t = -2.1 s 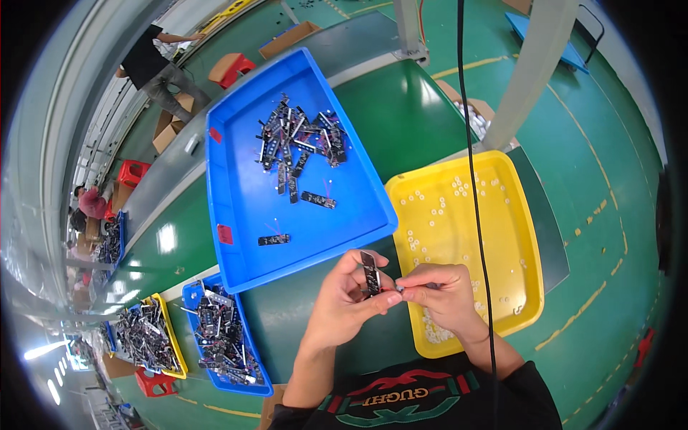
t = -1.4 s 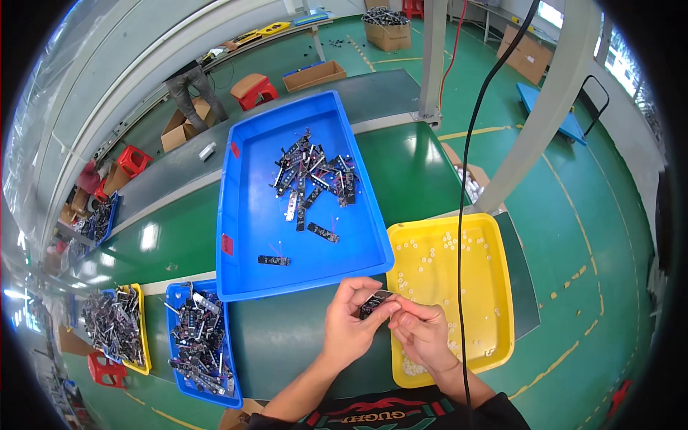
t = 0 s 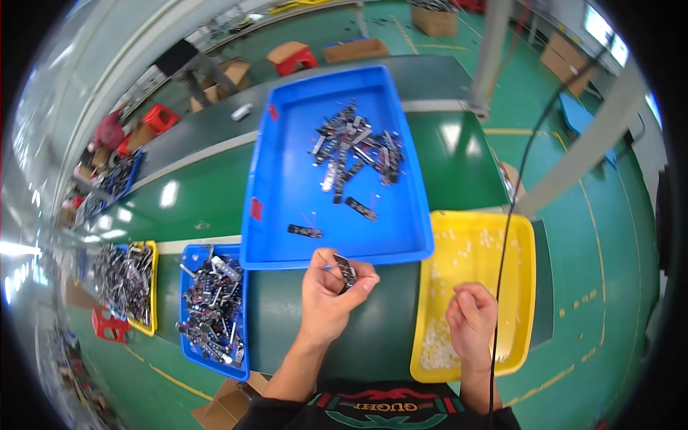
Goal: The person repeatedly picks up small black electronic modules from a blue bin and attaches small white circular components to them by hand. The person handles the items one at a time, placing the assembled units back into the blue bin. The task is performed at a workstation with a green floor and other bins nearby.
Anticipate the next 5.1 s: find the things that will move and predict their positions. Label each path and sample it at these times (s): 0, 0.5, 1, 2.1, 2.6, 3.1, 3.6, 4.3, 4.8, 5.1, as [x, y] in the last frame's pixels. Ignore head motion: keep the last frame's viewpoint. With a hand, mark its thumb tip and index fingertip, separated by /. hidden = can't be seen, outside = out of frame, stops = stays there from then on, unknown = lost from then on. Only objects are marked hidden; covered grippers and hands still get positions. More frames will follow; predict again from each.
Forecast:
black electronic module: [345, 272] [175, 312] hidden hidden hidden hidden hidden hidden hidden hidden
black electronic module: [305, 231] [305, 231] [305, 231] [311, 231] [326, 224] [380, 269] [380, 278] [384, 286] [386, 288] [391, 291]
left hand: [367, 279]/[342, 255] [186, 309]/[174, 307] [186, 320]/[181, 317] [308, 242]/[304, 225] [324, 229]/[325, 193] [382, 269]/[385, 244] [393, 303]/[377, 265] [400, 306]/[384, 271] [397, 303]/[390, 271] [406, 304]/[392, 276]
right hand: [463, 292]/[457, 288] [464, 284]/[453, 284] [466, 283]/[454, 284] [451, 294]/[444, 300] [439, 301]/[435, 292] [417, 304]/[416, 297] [413, 310]/[410, 303] [412, 314]/[410, 303] [409, 315]/[412, 306] [417, 311]/[412, 302]

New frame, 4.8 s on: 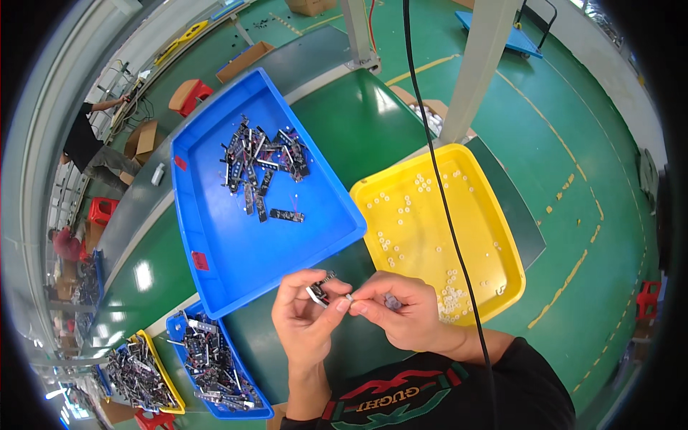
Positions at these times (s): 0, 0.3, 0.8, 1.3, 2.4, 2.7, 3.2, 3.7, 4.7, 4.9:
black electronic module: [319, 291] [327, 292] [191, 354] [191, 380] hidden hidden hidden hidden hidden hidden
black electronic module: [287, 216] [287, 216] [287, 216] [287, 216] [287, 216] [296, 219] [283, 230] [288, 256] [325, 281] [330, 288]
small white round cap: hidden hidden hidden hidden hidden hidden hidden [391, 277] [382, 274] [377, 277]
left hand: [342, 298]/[318, 272] [353, 296]/[323, 275] [204, 345]/[184, 346] [192, 373]/[186, 372] [266, 263]/[260, 246] [307, 231]/[302, 204] [293, 224]/[290, 217] [279, 237]/[278, 223] [365, 284]/[322, 269] [372, 288]/[331, 275]
right hand: [359, 306]/[356, 296] [369, 297]/[358, 291] [431, 246]/[427, 255] [423, 245]/[410, 249] [410, 261]/[394, 264] [410, 263]/[400, 272] [406, 269]/[393, 271] [400, 276]/[384, 268] [389, 276]/[377, 268] [384, 280]/[374, 271]

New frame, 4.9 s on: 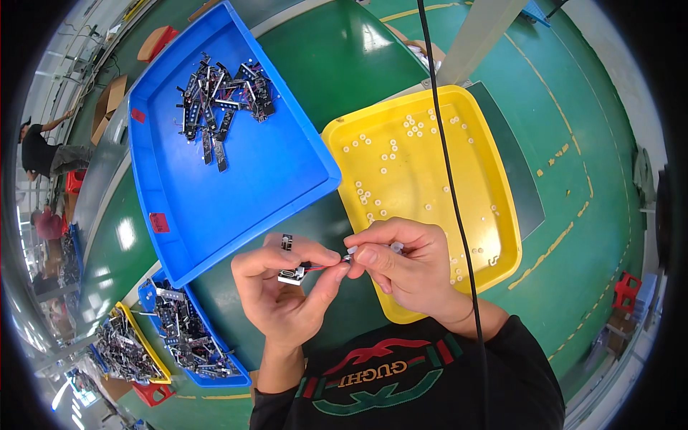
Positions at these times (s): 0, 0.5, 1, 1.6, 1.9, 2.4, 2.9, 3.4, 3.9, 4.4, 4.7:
black electronic module: [290, 267] [290, 275] [307, 245] [169, 329] [149, 345] hidden hidden hidden hidden hidden hidden
black electronic module: [206, 147] [206, 147] [206, 147] [206, 147] [206, 147] [206, 147] [207, 151] [220, 187] [288, 243] [279, 239] [275, 256]
black electronic module: [220, 154] [220, 154] [220, 154] [220, 154] [220, 154] [220, 154] [218, 150] [232, 177] stops
small white round cap: [351, 250] [347, 265] [351, 234] hidden hidden hidden hidden hidden hidden hidden hidden
small white round cap: hidden hidden hidden hidden hidden hidden hidden hidden [375, 243] [343, 252] [342, 262]
left hand: [345, 265]/[288, 253] [352, 270]/[291, 263] [346, 241]/[305, 223] [174, 313]/[162, 322] [150, 332]/[143, 331] [172, 257]/[161, 250] [227, 161]/[206, 144] [228, 209]/[213, 172] [300, 280]/[295, 191] [312, 275]/[292, 229] [329, 276]/[309, 259]
right hand: [361, 255]/[348, 241] [361, 272]/[346, 259] [375, 237]/[362, 225] [433, 199]/[421, 198] [426, 200]/[410, 195] [435, 191]/[421, 199] [433, 194]/[421, 199] [426, 200]/[411, 201] [379, 252]/[372, 233] [351, 261]/[339, 242] [350, 271]/[334, 252]

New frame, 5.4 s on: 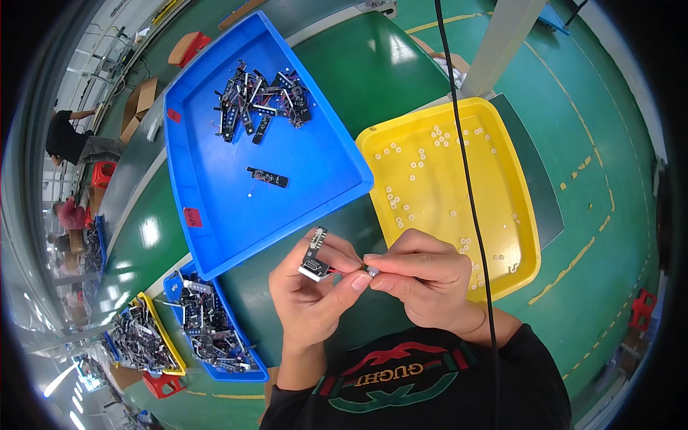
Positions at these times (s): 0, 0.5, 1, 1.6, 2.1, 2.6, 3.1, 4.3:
black electronic module: [314, 259] [315, 258] [325, 256] [167, 315] [140, 286] [167, 291] hidden hidden
black electronic module: [269, 177] [269, 177] [269, 177] [269, 177] [269, 177] [269, 177] [269, 177] [285, 182]
left hand: [367, 276]/[350, 262] [366, 277]/[348, 268] [369, 268]/[349, 264] [170, 306]/[166, 311] [149, 289]/[148, 292] [172, 293]/[174, 298] [187, 308]/[172, 297] [279, 187]/[273, 167]
right hand: [372, 282]/[366, 258] [371, 287]/[368, 261] [377, 278]/[371, 247] [471, 181]/[474, 209] [468, 185]/[473, 213] [466, 186]/[473, 214] [472, 194]/[470, 211] [434, 214]/[414, 220]

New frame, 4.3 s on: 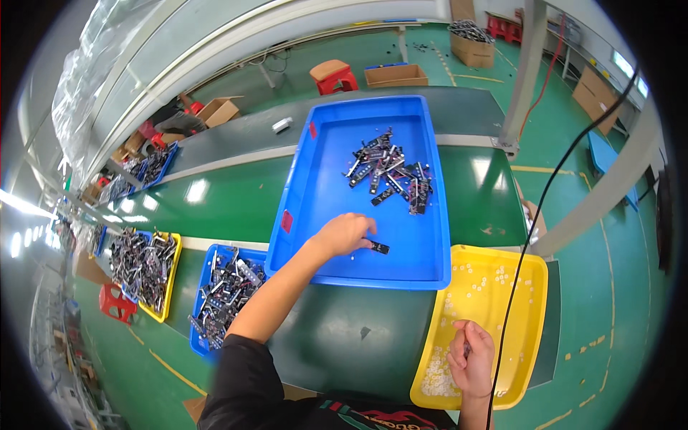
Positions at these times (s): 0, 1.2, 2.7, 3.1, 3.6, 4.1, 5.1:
black electronic module: [374, 245] [387, 302] [407, 359] [404, 353] [250, 270] [214, 258] hidden
left hand: [368, 247]/[372, 229] [418, 314]/[416, 305] [437, 341]/[432, 333] [445, 352]/[439, 331] [267, 258]/[259, 249] [222, 262]/[214, 251] [395, 164]/[388, 158]
right hand: [473, 325]/[458, 323] [452, 336]/[447, 316] [445, 339]/[451, 329] [444, 345]/[456, 339] [496, 316]/[485, 320] [486, 321]/[479, 333] [475, 322]/[464, 326]

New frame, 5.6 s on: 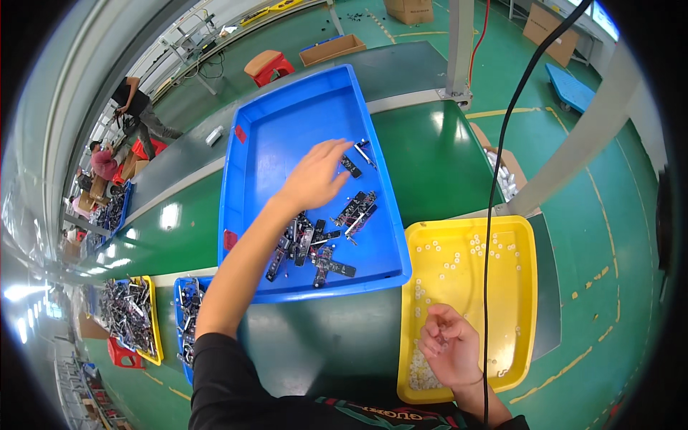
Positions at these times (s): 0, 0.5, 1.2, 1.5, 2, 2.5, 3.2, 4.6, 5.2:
black electronic module: hidden hidden [341, 174] [330, 178] [352, 311] [356, 332] [362, 347] [352, 378] [366, 374]
small white round cap: hidden hidden hidden hidden hidden hidden [390, 337] [375, 364] [385, 362]
left hand: [344, 173]/[347, 149] [344, 181]/[346, 174] [342, 181]/[341, 171] [326, 202]/[324, 192] [348, 318]/[345, 297] [354, 334]/[355, 322] [367, 338]/[371, 333] [368, 362]/[372, 371] [378, 358]/[386, 354]
right hand: [444, 327]/[435, 311] [452, 315]/[436, 310] [471, 351]/[459, 356] [476, 339]/[461, 335] [420, 327]/[400, 324] [418, 310]/[404, 308] [394, 342]/[390, 333] [377, 362]/[376, 355] [382, 358]/[403, 352]

